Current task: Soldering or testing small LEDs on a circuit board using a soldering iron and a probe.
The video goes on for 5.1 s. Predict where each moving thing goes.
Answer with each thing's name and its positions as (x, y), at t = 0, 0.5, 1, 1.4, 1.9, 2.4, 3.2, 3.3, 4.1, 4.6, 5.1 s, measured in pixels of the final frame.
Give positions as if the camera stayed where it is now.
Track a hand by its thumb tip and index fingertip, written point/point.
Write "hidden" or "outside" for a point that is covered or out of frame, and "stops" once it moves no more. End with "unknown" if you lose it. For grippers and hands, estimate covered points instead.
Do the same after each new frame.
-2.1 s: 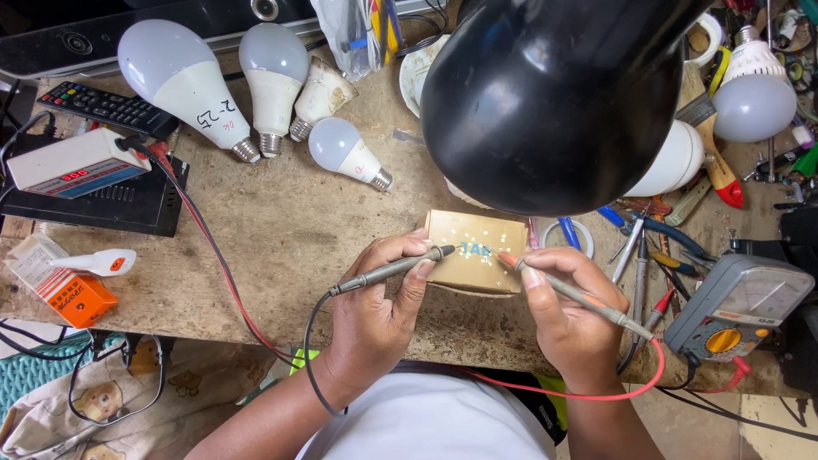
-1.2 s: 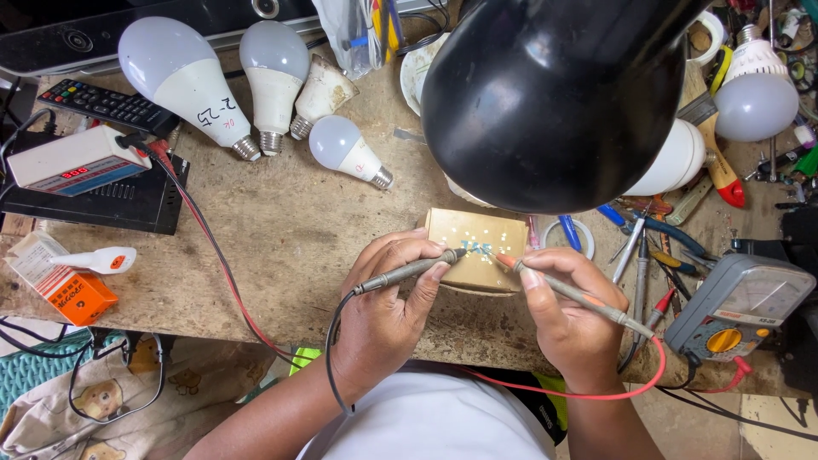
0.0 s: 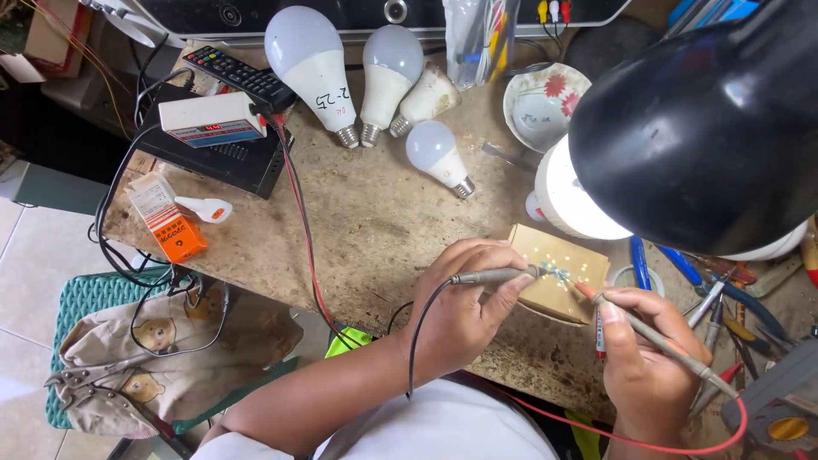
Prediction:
grey test probe with red tip and lead: (652, 336) (652, 338) (653, 338) (653, 339) (652, 337) (772, 368) (661, 351) (671, 353) (659, 344) stops
left hand: (528, 280)/(522, 270) (524, 280)/(524, 270) (526, 280)/(525, 269) (526, 280)/(526, 269) (524, 283)/(525, 270) (525, 280)/(526, 269) (512, 273)/(513, 263) (519, 278)/(520, 267) (533, 281)/(532, 269) (540, 282)/(537, 273) (540, 282)/(537, 273)
right hand: (611, 303)/(607, 296) (609, 305)/(603, 297) (608, 306)/(603, 299) (608, 305)/(599, 297) (609, 303)/(601, 298) (732, 325)/(733, 313) (619, 313)/(614, 303) (624, 317)/(617, 310) (614, 308)/(609, 298) stops

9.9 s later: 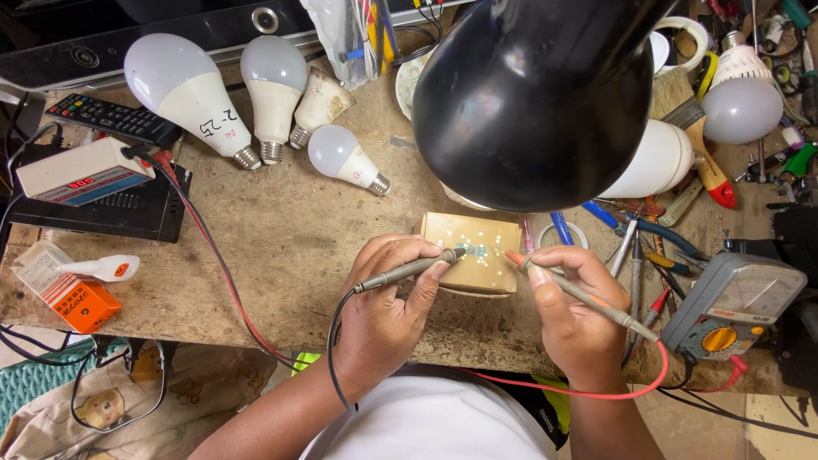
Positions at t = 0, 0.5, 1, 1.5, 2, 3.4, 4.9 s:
grey test probe with black tip and lead: (409, 270) (397, 268) (392, 270) (391, 269) (384, 269) (391, 274) (403, 274)
grey test probe with red tip and lead: (582, 295) (592, 301) (587, 300) (582, 298) (572, 298) (568, 301) (564, 301)
left hand: (438, 263)/(438, 254) (429, 264)/(427, 252) (423, 264)/(422, 253) (423, 264)/(422, 253) (415, 262)/(415, 249) (420, 269)/(422, 258) (432, 269)/(431, 262)
right hand: (539, 269)/(535, 263) (546, 274)/(541, 274) (541, 273)/(539, 272) (536, 271)/(534, 269) (527, 273)/(524, 269) (524, 276)/(523, 270) (518, 277)/(515, 270)

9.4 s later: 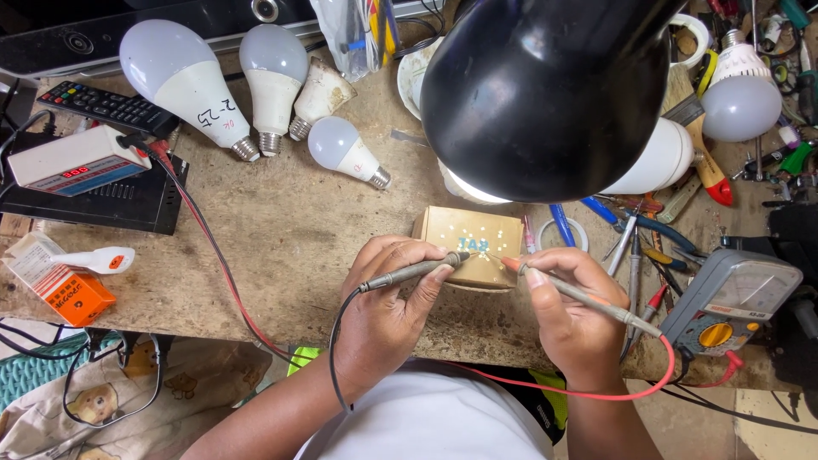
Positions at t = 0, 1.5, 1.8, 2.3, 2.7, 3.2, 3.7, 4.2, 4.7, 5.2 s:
grey test probe with black tip and lead: (413, 271) (409, 273) (413, 272) (405, 271) (333, 280) (288, 262) (296, 264) (291, 254) (297, 238) (295, 236)
grey test probe with red tip and lead: (582, 296) (587, 293) (578, 296) (604, 302) (577, 329) (348, 280) (361, 294) stops
left hand: (444, 267)/(442, 258) (446, 269)/(441, 260) (446, 268)/(442, 261) (436, 266)/(439, 257) (359, 271)/(352, 257) (284, 246)/(300, 234) (263, 267)/(307, 240) (271, 261)/(301, 240) (277, 262)/(300, 236) (272, 255)/(297, 228)
right hand: (535, 271)/(529, 269) (537, 269)/(532, 262) (529, 271)/(521, 268) (561, 272)/(554, 266) (559, 301)/(570, 295) (354, 309)/(338, 281) (524, 315)/(526, 303) (634, 264)/(631, 258) (695, 278)/(691, 268) (758, 235)/(796, 209)

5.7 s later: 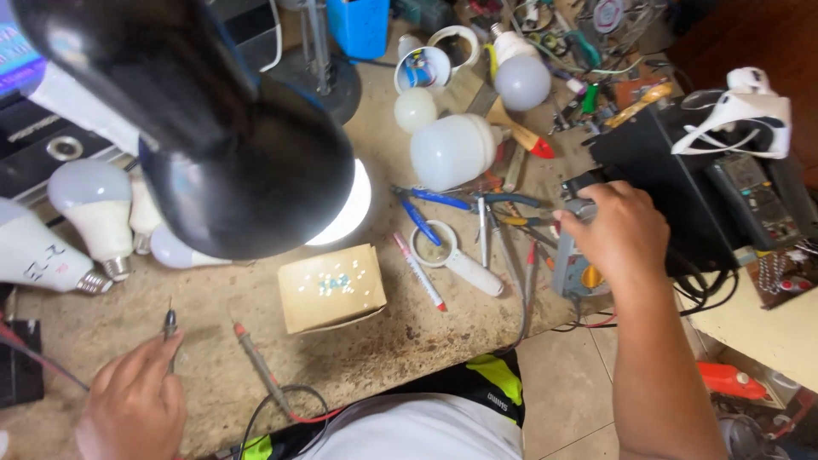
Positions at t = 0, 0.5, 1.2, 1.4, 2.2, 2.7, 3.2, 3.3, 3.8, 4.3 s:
metal tweezers: hidden hidden hidden hidden (421, 231) (439, 195) (374, 251) (351, 268) (342, 283) (343, 281)
left hand: (150, 376)/(178, 334) (162, 373)/(179, 336) (162, 381)/(182, 344) (165, 381)/(184, 341) (171, 373)/(179, 340) (190, 353)/(183, 335) stops
right hand: (560, 213)/(584, 194) (453, 274)/(459, 252) (423, 192)/(411, 191) (426, 187)/(426, 194) (439, 237)/(455, 223) (446, 211)/(453, 195) (382, 261)/(377, 243) (360, 276)/(358, 266) (350, 281)/(339, 275) (349, 278)/(337, 276)

